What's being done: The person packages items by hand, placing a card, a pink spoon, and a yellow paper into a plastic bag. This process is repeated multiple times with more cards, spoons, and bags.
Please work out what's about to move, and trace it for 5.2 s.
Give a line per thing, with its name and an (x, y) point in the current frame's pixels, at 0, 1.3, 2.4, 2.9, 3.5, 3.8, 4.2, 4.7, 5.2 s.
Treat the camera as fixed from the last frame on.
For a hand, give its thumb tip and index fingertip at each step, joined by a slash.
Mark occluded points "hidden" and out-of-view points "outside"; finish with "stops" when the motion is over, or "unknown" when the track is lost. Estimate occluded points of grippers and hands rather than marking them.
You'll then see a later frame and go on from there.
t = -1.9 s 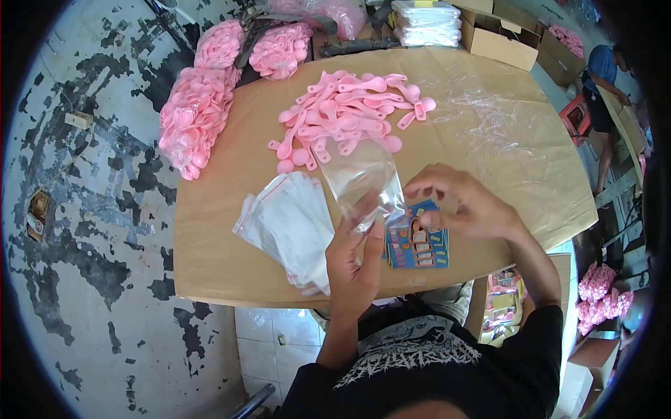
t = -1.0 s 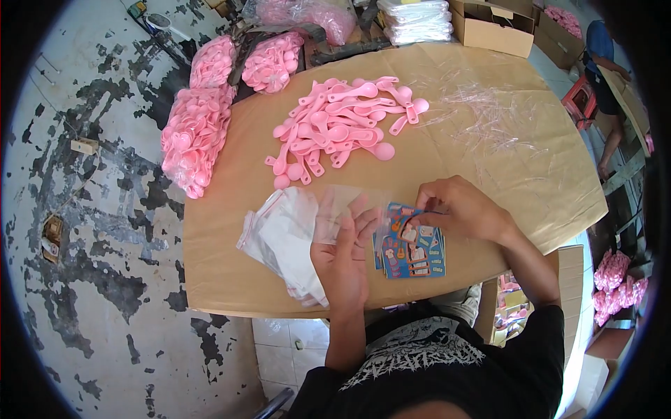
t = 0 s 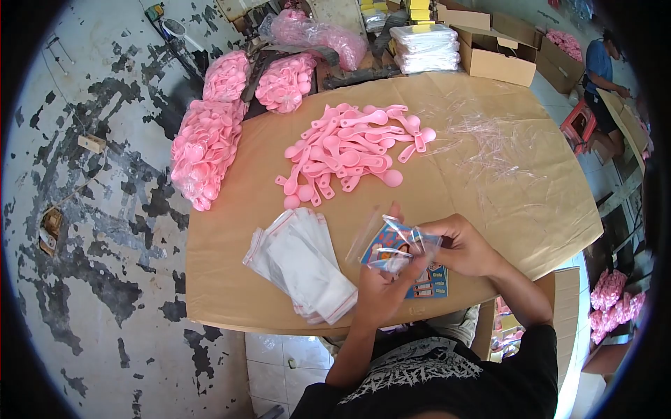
clear plastic bag: (393, 244) (366, 258) (379, 267) (457, 199) (429, 266) (428, 270) (429, 278) (427, 279) (438, 282)
blue picture card with yellow back: (398, 246) (333, 275) (354, 271) (442, 212) (432, 286) (429, 291) (426, 302) (422, 306) (432, 305)
pink plastic spoon: (410, 126) (427, 127) (417, 277) (441, 212) (424, 267) (424, 272) (422, 278) (419, 287) (428, 287)
thin adhesive backing strip: hidden hidden hidden hidden hidden hidden (425, 239) (439, 240) (457, 247)
left hand: (415, 253)/(395, 215) (373, 268)/(349, 237) (368, 278)/(356, 238) (447, 284)/(393, 220) (416, 252)/(424, 225) (409, 250)/(407, 224) (422, 273)/(424, 241) (412, 265)/(415, 234) (417, 270)/(418, 240)
right hand: (416, 252)/(407, 246) (458, 138)/(455, 133) (456, 260)/(444, 257) (474, 197)/(480, 200) (433, 232)/(428, 219) (428, 242)/(424, 225) (434, 249)/(440, 236) (452, 247)/(451, 239) (458, 230)/(459, 222)

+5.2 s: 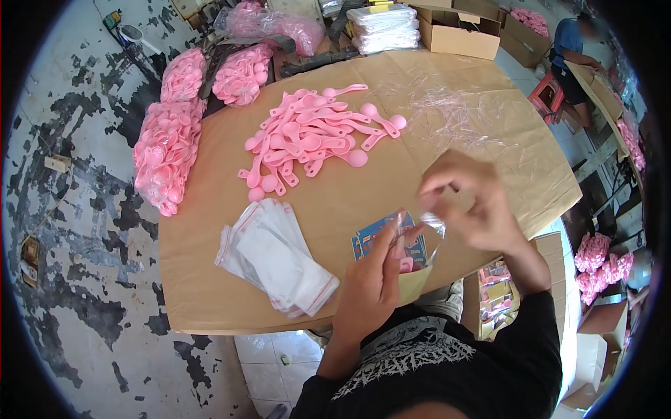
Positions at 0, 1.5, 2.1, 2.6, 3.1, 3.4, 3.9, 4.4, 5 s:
clear plastic bag: (416, 259) (420, 260) (425, 265) (517, 255) hidden hidden hidden hidden hidden
blue picture card with yellow back: (413, 284) (420, 267) (424, 275) (516, 259) hidden hidden hidden hidden hidden
pink plastic spoon: (406, 265) (411, 235) (416, 238) hidden hidden hidden hidden hidden hidden
clear plastic bag: hidden hidden hidden hidden hidden (291, 260) (317, 229) (331, 228) (329, 224)
left hand: (393, 248)/(389, 218) (394, 240)/(409, 236) (409, 249)/(401, 250) (346, 314)/(336, 288) (302, 288)/(293, 271) (294, 286)/(284, 268) (292, 288)/(286, 274) (319, 247)/(320, 226) (327, 223)/(319, 205)
right hand: (431, 201)/(431, 193) (453, 232)/(438, 237) (463, 232)/(447, 237) (521, 251)/(514, 237) (371, 225)/(368, 211) (306, 265)/(315, 247) (316, 214)/(312, 213) (401, 232)/(397, 218) (397, 217)/(393, 208)

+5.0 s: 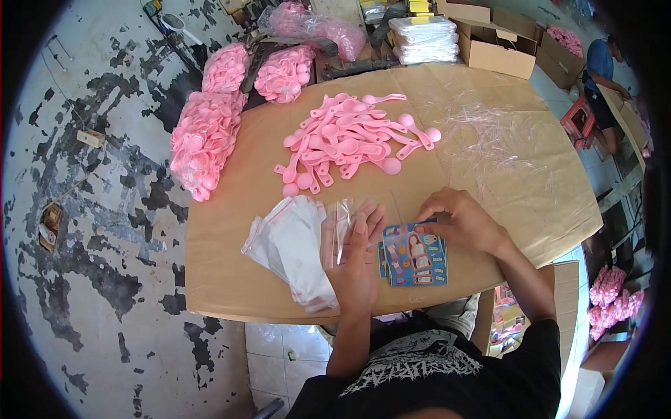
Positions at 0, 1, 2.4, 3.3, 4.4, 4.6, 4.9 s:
clear plastic bag: (360, 225) (387, 232) (345, 250) (371, 250) (424, 249) (425, 248) (432, 264)
blue picture card with yellow back: (414, 253) (390, 234) (327, 257) (344, 258) (434, 273) (429, 273) (431, 286)
pink plastic spoon: (417, 132) (417, 132) (454, 221) (444, 227) (422, 254) (419, 253) (429, 263)
left hand: (359, 224)/(352, 206) (419, 243)/(403, 205) (350, 259)/(329, 222) (378, 265)/(345, 221) (413, 253)/(414, 223) (405, 235)/(409, 211) (420, 245)/(417, 220)
right hand: (424, 226)/(421, 218) (414, 238)/(404, 233) (483, 203)/(467, 212) (483, 208)/(461, 213) (435, 216)/(426, 196) (437, 206)/(430, 193) (434, 231)/(426, 215)

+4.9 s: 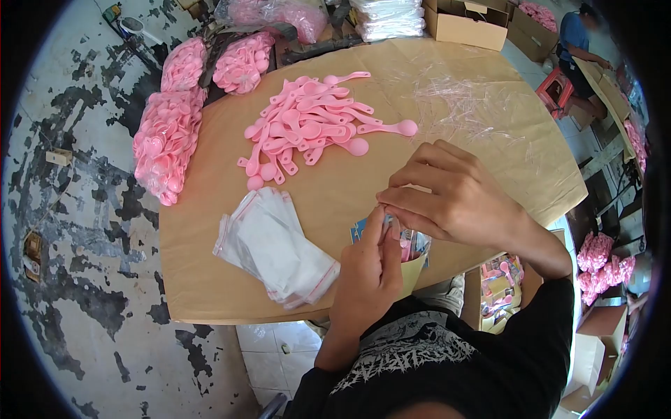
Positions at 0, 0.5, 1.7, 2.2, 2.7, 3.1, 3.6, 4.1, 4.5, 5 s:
clear plastic bag: (409, 251) (422, 256) (417, 247) (419, 258) (434, 249) hidden hidden hidden hidden hidden
blue picture card with yellow back: (411, 274) (420, 287) (417, 260) (419, 267) (437, 260) hidden hidden hidden hidden hidden
pink plastic spoon: (406, 249) (415, 264) (404, 226) (411, 229) (416, 225) hidden hidden hidden hidden hidden
clear plastic bag: hidden hidden hidden hidden hidden hidden (296, 259) (311, 269) (309, 234) (303, 213)
blue picture card with yellow back: (362, 229) (362, 229) (362, 229) (362, 229) (362, 229) (362, 229) (362, 229) (362, 229) (383, 221) (369, 209)
thin adhesive backing strip: (384, 206) (460, 190) hidden hidden hidden hidden hidden hidden hidden hidden
left hand: (394, 231)/(389, 203) (401, 242)/(406, 209) (389, 227)/(402, 213) (388, 235)/(399, 235) (408, 257)/(396, 230) (278, 290)/(269, 276) (293, 288)/(289, 276) (318, 277)/(328, 254) (314, 231)/(309, 211) (320, 213)/(320, 194)
right hand: (407, 215)/(397, 198) (473, 158)/(476, 155) (429, 221)/(415, 211) (446, 229)/(434, 233) (441, 250)/(426, 213) (422, 243)/(414, 226) (305, 248)/(315, 242) (355, 262)/(348, 256) (396, 216)/(392, 205) (382, 213)/(376, 209)

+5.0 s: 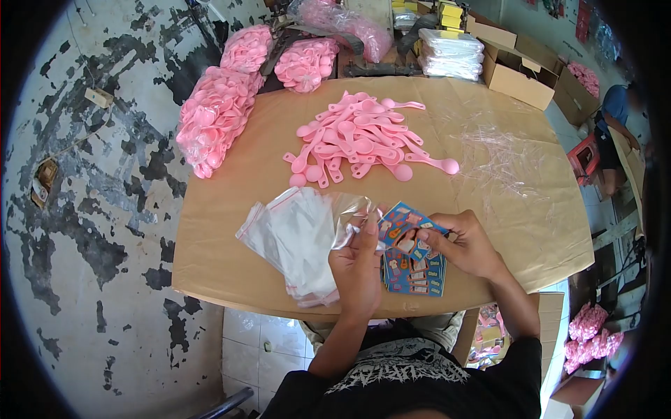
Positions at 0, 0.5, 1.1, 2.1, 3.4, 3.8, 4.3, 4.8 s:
clear plastic bag: (351, 220) (417, 249) (362, 261) (358, 254) (427, 273) (421, 266) (427, 278) (412, 264)
blue picture card with yellow back: (409, 230) (407, 249) (341, 265) (341, 259) (426, 294) (421, 292) (426, 300) (409, 292)
pink plastic spoon: hidden hidden (405, 141) (416, 235) (426, 266) (424, 265) (429, 281) (415, 265)
left hand: (368, 223)/(370, 206) (402, 240)/(394, 206) (385, 258)/(363, 228) (370, 248)/(355, 218) (428, 283)/(437, 251) (408, 245)/(416, 226) (419, 264)/(423, 237) (385, 242)/(402, 226)
right hand: (420, 237)/(415, 233) (422, 252)/(420, 249) (412, 153)/(414, 144) (442, 235)/(432, 223) (432, 238)/(421, 198) (435, 231)/(430, 217) (437, 243)/(445, 233) (517, 166)/(511, 150)

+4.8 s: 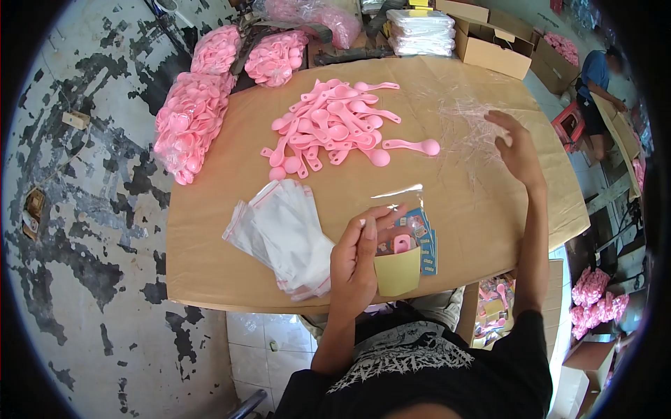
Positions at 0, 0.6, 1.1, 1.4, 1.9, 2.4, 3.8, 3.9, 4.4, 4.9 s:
clear plastic bag: (398, 243) (405, 239) (419, 246) (420, 249) (423, 248) hidden hidden hidden hidden hidden
blue picture card with yellow back: (398, 272) (404, 263) (418, 255) (419, 257) (423, 257) hidden hidden hidden hidden hidden
pink plastic spoon: (402, 244) (409, 232) (421, 223) (424, 225) (420, 220) hidden hidden hidden hidden hidden
clear plastic bag: hidden hidden hidden hidden hidden hidden (335, 234) (329, 235) (335, 204) (353, 210)
blue picture card with yellow back: (419, 237) (419, 237) (419, 237) (419, 237) (419, 237) (419, 237) (405, 246) (398, 217) (384, 204) (389, 218)
left hand: (368, 224)/(384, 205) (385, 223)/(400, 209) (402, 229)/(411, 213) (398, 234)/(414, 225) (412, 249)/(404, 237) (316, 298)/(313, 281) (323, 233)/(330, 213) (320, 228)/(324, 210) (333, 213)/(336, 193) (361, 212)/(365, 197)
right hand: (499, 134)/(491, 118) (418, 236)/(407, 222) (439, 221)/(425, 215) (450, 228)/(438, 228) (455, 215)/(449, 202) (519, 239)/(517, 224) (417, 227)/(413, 216) (415, 217)/(411, 208) (400, 211)/(394, 203) (402, 224)/(393, 221)

